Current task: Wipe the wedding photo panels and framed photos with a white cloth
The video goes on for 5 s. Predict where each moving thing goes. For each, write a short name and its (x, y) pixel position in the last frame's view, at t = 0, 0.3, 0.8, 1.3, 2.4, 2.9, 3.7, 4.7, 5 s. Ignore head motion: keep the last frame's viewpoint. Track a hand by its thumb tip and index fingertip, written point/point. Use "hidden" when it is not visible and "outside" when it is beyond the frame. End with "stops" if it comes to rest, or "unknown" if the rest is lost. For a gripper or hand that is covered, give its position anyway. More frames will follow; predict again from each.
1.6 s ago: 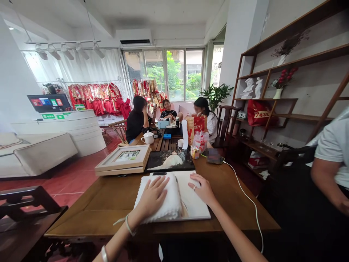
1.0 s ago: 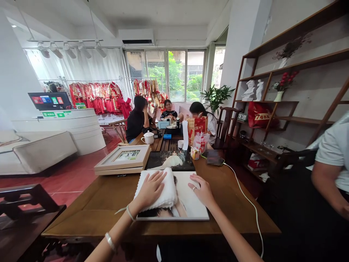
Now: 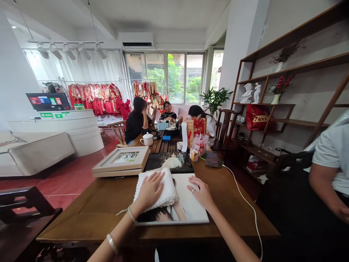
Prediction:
white folded cloth: (155, 189) (153, 219) (159, 187) (166, 206) (180, 201) (178, 190) (155, 185) (156, 184) (155, 194)
left hand: (161, 184)/(165, 174) (161, 209)/(168, 193) (165, 181)/(168, 172) (174, 200)/(180, 186) (187, 198)/(191, 186) (185, 185)/(188, 175) (161, 179)/(164, 171) (164, 179)/(166, 171) (163, 189)/(166, 178)
right hand: (189, 186)/(187, 181) (189, 186)/(187, 181) (188, 186)/(187, 183) (188, 186)/(187, 181) (195, 180)/(189, 176) (195, 182)/(190, 176) (192, 184)/(187, 183) stops

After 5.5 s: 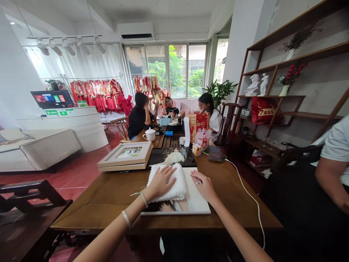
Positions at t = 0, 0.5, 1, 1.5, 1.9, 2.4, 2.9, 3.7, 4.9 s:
white folded cloth: (166, 183) (180, 191) (183, 181) (169, 209) (171, 191) (176, 196) (176, 181) (160, 179) (159, 181)
left hand: (175, 179)/(177, 169) (190, 190)/(192, 176) (192, 178)/(193, 167) (178, 204)/(181, 187) (178, 185)/(175, 172) (183, 189)/(182, 176) (184, 180)/(189, 171) (168, 176)/(172, 167) (167, 177)/(169, 167)
right hand: (193, 178)/(189, 176) (198, 181)/(190, 174) (200, 175)/(196, 167) (191, 180)/(189, 175) (192, 180)/(189, 175) (192, 180)/(190, 175) (195, 181)/(190, 175) (191, 180)/(189, 175) (191, 180)/(189, 174)

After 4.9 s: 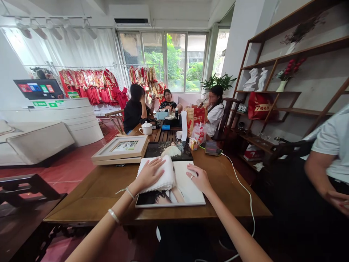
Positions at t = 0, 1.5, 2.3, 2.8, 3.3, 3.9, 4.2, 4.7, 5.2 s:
white folded cloth: (155, 174) (172, 185) (171, 176) (171, 174) (170, 187) (162, 184) (155, 177) (170, 189) (170, 176)
left hand: (163, 171)/(166, 161) (181, 184)/(184, 171) (180, 173)/(184, 163) (180, 172)/(187, 164) (187, 188)/(185, 170) (175, 181)/(172, 167) (167, 173)/(164, 162) (183, 188)/(181, 171) (184, 175)/(183, 162)

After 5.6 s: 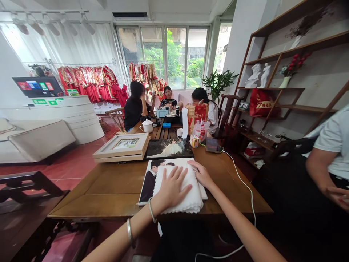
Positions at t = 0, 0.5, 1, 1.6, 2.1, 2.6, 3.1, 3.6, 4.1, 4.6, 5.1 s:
white folded cloth: (177, 188) (175, 178) (169, 182) (156, 172) (152, 186) (157, 169) (180, 189) (172, 160) (168, 173) (157, 169) (154, 181)
left hand: (191, 187)/(189, 170) (187, 172)/(184, 159) (181, 178)/(180, 166) (164, 168)/(164, 158) (163, 180)/(163, 167) (165, 166)/(165, 156) (188, 181)/(184, 167) (180, 158)/(185, 152) (175, 173)/(185, 168) (170, 168)/(171, 159) (168, 179)/(169, 166)

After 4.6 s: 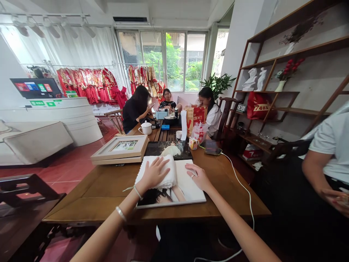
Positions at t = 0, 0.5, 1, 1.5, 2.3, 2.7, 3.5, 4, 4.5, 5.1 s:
white folded cloth: (156, 172) (153, 183) (155, 176) (155, 181) (160, 166) (167, 189) (176, 186) (168, 166) (167, 173) (167, 173)
left hand: (168, 170)/(170, 161) (166, 182)/(168, 169) (166, 173)/(168, 162) (166, 178)/(166, 165) (171, 165)/(172, 155) (179, 187)/(181, 171) (187, 182)/(184, 168) (175, 164)/(181, 156) (178, 172)/(186, 165) (176, 170)/(182, 161)

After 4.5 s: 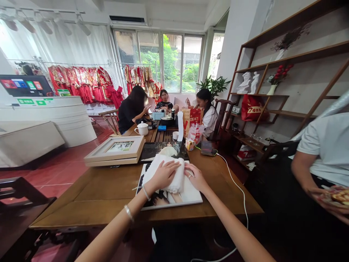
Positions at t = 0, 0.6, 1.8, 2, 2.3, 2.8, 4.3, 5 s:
white folded cloth: (164, 174) (163, 174) (172, 166) (170, 172) (153, 194) (150, 175) (154, 191) (150, 183)
left hand: (175, 173)/(182, 166) (172, 171)/(179, 163) (181, 165)/(187, 158) (181, 171)/(186, 163) (165, 189)/(172, 177) (159, 171)/(161, 161) (165, 184)/(170, 173) (160, 177)/(163, 167)

